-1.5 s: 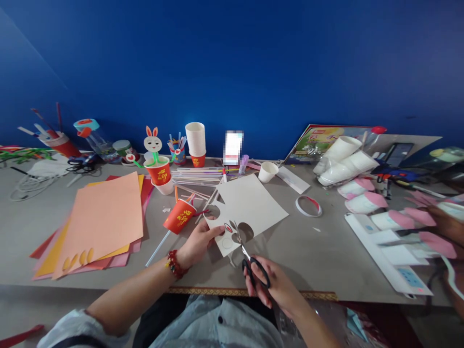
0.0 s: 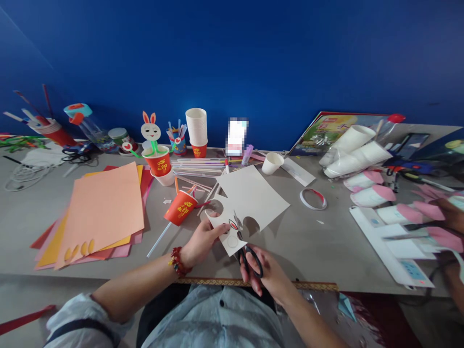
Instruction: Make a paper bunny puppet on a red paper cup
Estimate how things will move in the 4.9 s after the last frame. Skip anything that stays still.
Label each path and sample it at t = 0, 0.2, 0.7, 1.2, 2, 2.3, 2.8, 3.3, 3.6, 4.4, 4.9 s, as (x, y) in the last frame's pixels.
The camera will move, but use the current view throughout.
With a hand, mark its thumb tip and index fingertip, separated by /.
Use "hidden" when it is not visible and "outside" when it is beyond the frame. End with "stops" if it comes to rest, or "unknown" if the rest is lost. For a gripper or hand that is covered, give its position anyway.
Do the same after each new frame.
white paper sheet with cut-out holes: (247, 203) (247, 203) (247, 202) (249, 204) (249, 205) (254, 211) stops
right hand: (243, 250)/(242, 262) (244, 251)/(243, 263) (245, 252)/(243, 262) (245, 255)/(247, 263) (246, 254)/(249, 263) (242, 256)/(251, 264) (242, 257)/(251, 264) (242, 258)/(253, 262) (244, 255)/(255, 261) (249, 255)/(257, 262) (251, 253)/(260, 260)

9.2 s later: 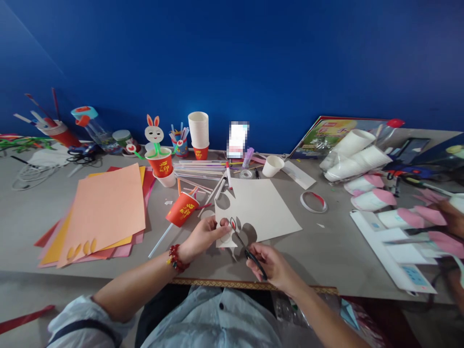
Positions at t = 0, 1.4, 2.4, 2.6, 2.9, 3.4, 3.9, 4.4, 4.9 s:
right hand: (242, 260)/(255, 263) (239, 257)/(251, 264) (243, 257)/(245, 266) (243, 257)/(244, 266) (243, 257)/(244, 267) (242, 255)/(243, 266) (241, 253)/(245, 265) (240, 253)/(239, 262) (240, 252)/(240, 262)

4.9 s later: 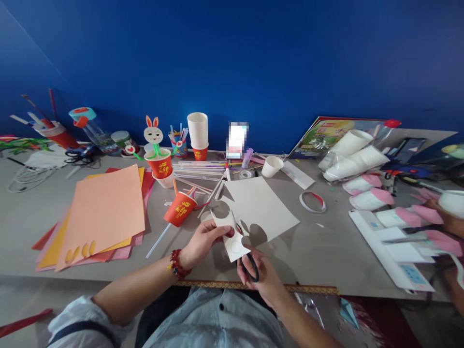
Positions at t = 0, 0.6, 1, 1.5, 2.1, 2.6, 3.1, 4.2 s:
left hand: (230, 227)/(232, 232) (229, 226)/(230, 232) (227, 225)/(225, 226) (229, 224)/(228, 229) (234, 228)/(227, 231) (233, 228)/(226, 233) (233, 228)/(227, 232) (230, 223)/(224, 228)
right hand: (240, 253)/(240, 263) (242, 256)/(240, 263) (239, 252)/(238, 260) (236, 255)/(237, 261) (241, 255)/(236, 257) stops

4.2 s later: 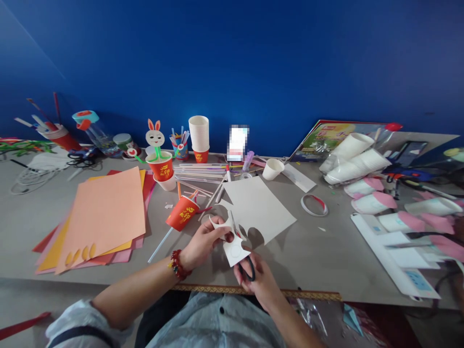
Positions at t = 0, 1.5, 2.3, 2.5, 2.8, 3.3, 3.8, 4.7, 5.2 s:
black-handled scissors: (240, 247) (241, 217) (245, 217) (247, 217) (245, 218) (257, 246) (242, 253) (239, 250) (239, 250)
white paper sheet with cut-out holes: (253, 212) (250, 204) (250, 205) (249, 205) (249, 204) (248, 205) (247, 206) stops
left hand: (231, 226)/(224, 231) (228, 220)/(220, 222) (228, 220)/(221, 223) (227, 220)/(221, 223) (231, 226)/(227, 226) (231, 227)/(230, 224) stops
right hand: (236, 253)/(233, 261) (234, 232)/(239, 226) (238, 230)/(242, 223) (239, 229)/(242, 223) (237, 231)/(241, 224) (253, 253)/(254, 261) (240, 259)/(236, 268) (235, 255)/(232, 263) (233, 255)/(231, 263)

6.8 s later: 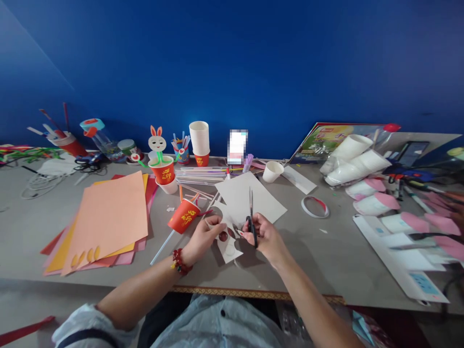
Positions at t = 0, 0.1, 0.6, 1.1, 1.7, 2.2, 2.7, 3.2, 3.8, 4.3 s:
black-handled scissors: (252, 221) (257, 220) (255, 215) (241, 213) (245, 209) (228, 218) (228, 221) (229, 220) (234, 214) (256, 220)
white paper sheet with cut-out holes: (246, 207) (249, 206) (253, 199) stops
small red-and-white paper bunny ear: (237, 230) (240, 229) (237, 224) (230, 213) (231, 219) (218, 204) (219, 208) (219, 208) (220, 208) (223, 212)
left hand: (230, 223)/(227, 231) (230, 224)/(227, 225) (232, 230)/(234, 221) (229, 213)/(228, 215) (231, 218)/(228, 220) (219, 204)/(215, 207) (218, 205)/(214, 208) (218, 205)/(214, 208) (218, 204)/(215, 207) (227, 210)/(223, 214)
right hand: (241, 234)/(247, 227) (244, 232)/(250, 226) (240, 225)/(246, 222) (228, 221)/(238, 216) (232, 218)/(240, 213) (224, 226)/(229, 230) (224, 226)/(230, 231) (225, 226)/(232, 231) (229, 222)/(239, 225) (258, 226)/(264, 223)

